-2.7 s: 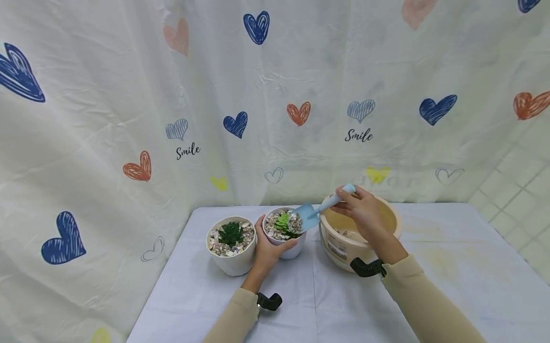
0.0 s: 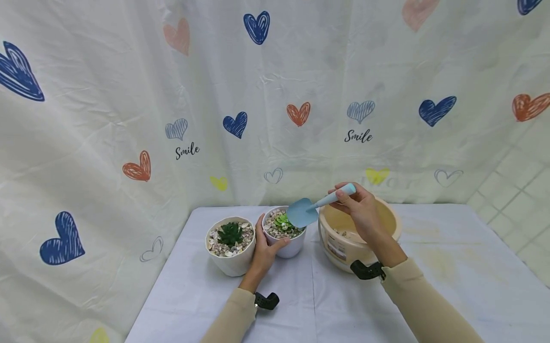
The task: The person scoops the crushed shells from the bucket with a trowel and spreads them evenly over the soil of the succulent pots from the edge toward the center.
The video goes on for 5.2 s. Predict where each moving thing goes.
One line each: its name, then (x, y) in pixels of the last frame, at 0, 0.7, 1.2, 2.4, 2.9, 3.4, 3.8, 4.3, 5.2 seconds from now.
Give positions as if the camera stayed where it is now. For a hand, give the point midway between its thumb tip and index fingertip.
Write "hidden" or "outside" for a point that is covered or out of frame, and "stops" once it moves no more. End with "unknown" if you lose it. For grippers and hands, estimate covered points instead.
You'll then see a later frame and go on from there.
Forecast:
light blue trowel: (317, 205) (320, 201) (328, 194) (354, 223) (354, 224) (354, 223) (356, 217) (366, 213) (366, 201)
left hand: (283, 225) (280, 225) (281, 223) (337, 223) (337, 223) (337, 223) (337, 223) (337, 223) (324, 232)
right hand: (344, 190) (348, 187) (362, 182) (360, 207) (363, 207) (367, 204) (379, 195) (400, 194) (402, 186)

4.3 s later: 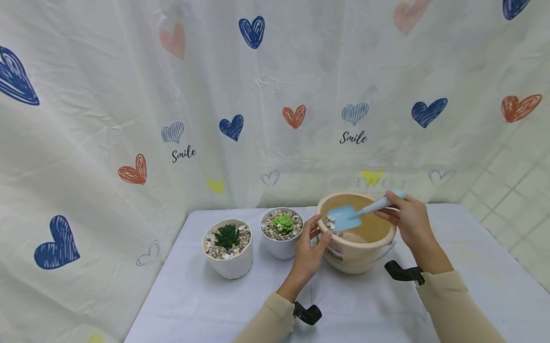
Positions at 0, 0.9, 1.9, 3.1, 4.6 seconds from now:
light blue trowel: (361, 212) (361, 201) (330, 205) (319, 208) (322, 203)
left hand: (333, 223) (320, 232) (291, 223) (283, 226) (280, 225)
right hand: (394, 194) (395, 185) (361, 188) (344, 191) (351, 189)

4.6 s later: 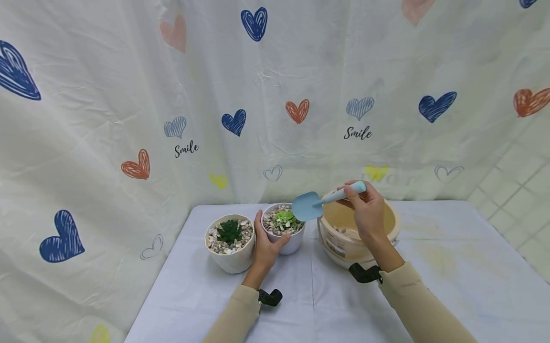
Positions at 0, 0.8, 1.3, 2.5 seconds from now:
light blue trowel: (324, 200) (366, 196) (361, 216) (363, 226)
left hand: (282, 221) (321, 224) (336, 217) (336, 217)
right hand: (353, 186) (403, 186) (385, 199) (378, 207)

